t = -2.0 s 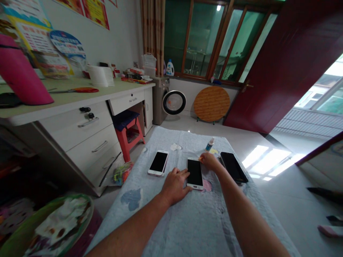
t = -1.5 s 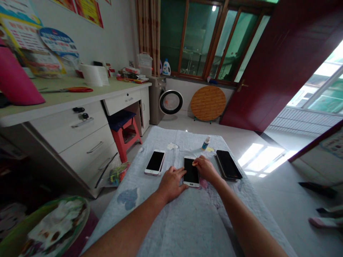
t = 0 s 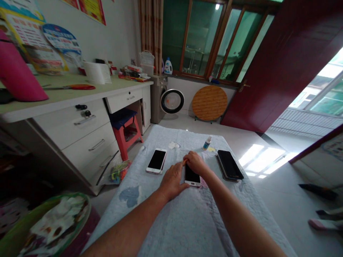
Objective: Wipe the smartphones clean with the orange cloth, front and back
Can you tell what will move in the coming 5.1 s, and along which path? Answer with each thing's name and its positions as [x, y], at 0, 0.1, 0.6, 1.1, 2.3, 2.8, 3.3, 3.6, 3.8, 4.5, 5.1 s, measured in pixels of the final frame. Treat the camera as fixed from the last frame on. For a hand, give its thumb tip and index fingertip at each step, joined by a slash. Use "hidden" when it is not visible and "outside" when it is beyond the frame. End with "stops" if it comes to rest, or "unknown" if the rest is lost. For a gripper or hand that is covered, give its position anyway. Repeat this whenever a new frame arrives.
orange cloth: [185, 161] [185, 164] [184, 160] [184, 157] [187, 180] [190, 178] [193, 186] [201, 184] [203, 177] [201, 190] [188, 187]
left hand: [188, 185]/[186, 164] [188, 185]/[184, 161] [187, 184]/[183, 160] [188, 185]/[182, 158] [190, 185]/[190, 171] stops
right hand: [187, 160]/[183, 162] [187, 163]/[183, 166] [184, 175]/[183, 177] [184, 158]/[183, 161] [189, 180]/[186, 183] [192, 178]/[189, 179] [195, 185]/[192, 186] [204, 185]/[201, 185] [205, 178]/[202, 178] [205, 189]/[201, 191] [190, 184]/[189, 186]

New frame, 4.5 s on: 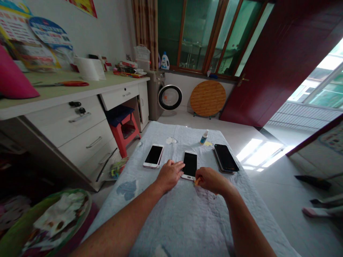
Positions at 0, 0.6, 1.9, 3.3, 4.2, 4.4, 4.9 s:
orange cloth: [197, 182] [184, 180] hidden [191, 172] [194, 150] [195, 155] [188, 162]
left hand: [183, 173]/[186, 165] [184, 173]/[188, 165] [185, 174]/[187, 165] [187, 179]/[187, 162] stops
right hand: [201, 181]/[197, 183] [186, 177]/[185, 179] [191, 177]/[189, 177] [193, 172]/[189, 173] [194, 149]/[194, 150] [195, 155]/[195, 156] [190, 163]/[187, 163]

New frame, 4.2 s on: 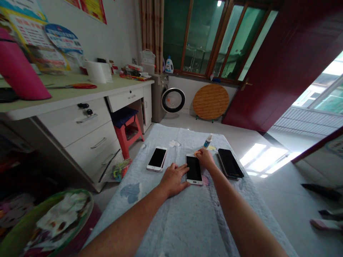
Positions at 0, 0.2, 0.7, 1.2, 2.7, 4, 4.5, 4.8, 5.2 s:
orange cloth: [197, 153] [198, 159] [192, 166] [189, 160] [185, 151] [186, 153] [193, 152] [197, 158] [203, 168]
left hand: [190, 185]/[190, 168] [190, 185]/[190, 168] [189, 185]/[190, 164] [189, 184]/[187, 160] [188, 180]/[191, 176] [191, 180]/[190, 179] stops
right hand: [198, 153]/[197, 154] [199, 160]/[199, 160] [193, 167]/[191, 168] [189, 161]/[187, 162] [186, 150]/[184, 151] [187, 152]/[185, 153] [196, 151]/[193, 152] unknown

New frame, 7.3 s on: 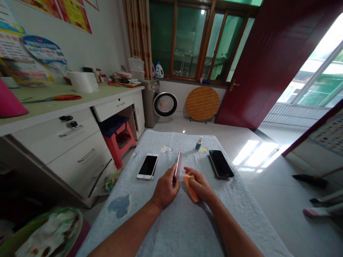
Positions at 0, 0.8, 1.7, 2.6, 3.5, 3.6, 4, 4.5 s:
white smartphone with pink back: [177, 169] [182, 174] stops
orange cloth: [191, 188] [192, 188] [190, 177] [188, 162] [185, 190] [180, 191] stops
left hand: [177, 180]/[178, 163] [180, 190]/[178, 176] [181, 191]/[180, 178] [181, 189]/[180, 177] [176, 183]/[180, 174] stops
right hand: [189, 180]/[186, 180] [191, 181]/[187, 179] [190, 173]/[187, 174] [189, 162]/[186, 162] [186, 189]/[184, 191] [181, 189]/[180, 190] stops

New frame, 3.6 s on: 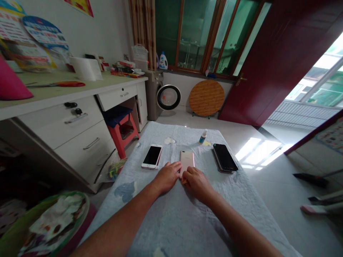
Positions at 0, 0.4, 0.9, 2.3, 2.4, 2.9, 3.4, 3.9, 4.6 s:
orange cloth: [184, 181] [186, 181] [185, 181] [194, 155] [194, 153] [185, 149] [183, 149] [191, 151] [179, 153]
left hand: [181, 173]/[184, 167] [180, 174]/[184, 165] [180, 173]/[184, 166] [184, 180]/[185, 170] stops
right hand: [185, 179]/[184, 181] [187, 180]/[186, 182] [185, 180]/[185, 181] [195, 154]/[195, 157] [195, 151]/[195, 155] [187, 148]/[186, 149] [184, 148]/[183, 148] [192, 149]/[192, 151] [181, 152]/[178, 153]

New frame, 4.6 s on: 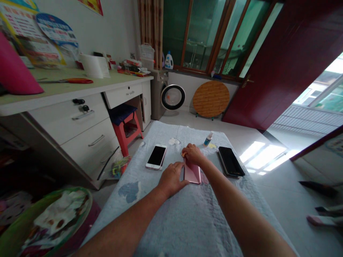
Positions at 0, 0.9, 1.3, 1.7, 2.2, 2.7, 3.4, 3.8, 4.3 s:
orange cloth: [184, 154] [183, 168] [184, 153] [184, 170] [183, 174] [187, 176] [191, 184] [185, 182] [203, 182]
left hand: [188, 182]/[186, 166] [187, 181]/[181, 155] [187, 181]/[181, 154] [187, 181]/[181, 154] [184, 178]/[185, 156] [184, 182]/[188, 162] [181, 176]/[191, 171] [184, 176]/[191, 171] [187, 183]/[190, 173]
right hand: [186, 153]/[183, 154] [184, 168]/[182, 167] [185, 153]/[183, 153] [183, 170]/[182, 171] [185, 177]/[184, 181] [189, 176]/[186, 177] [193, 181]/[192, 182] [187, 181]/[185, 180] [204, 181]/[203, 182]

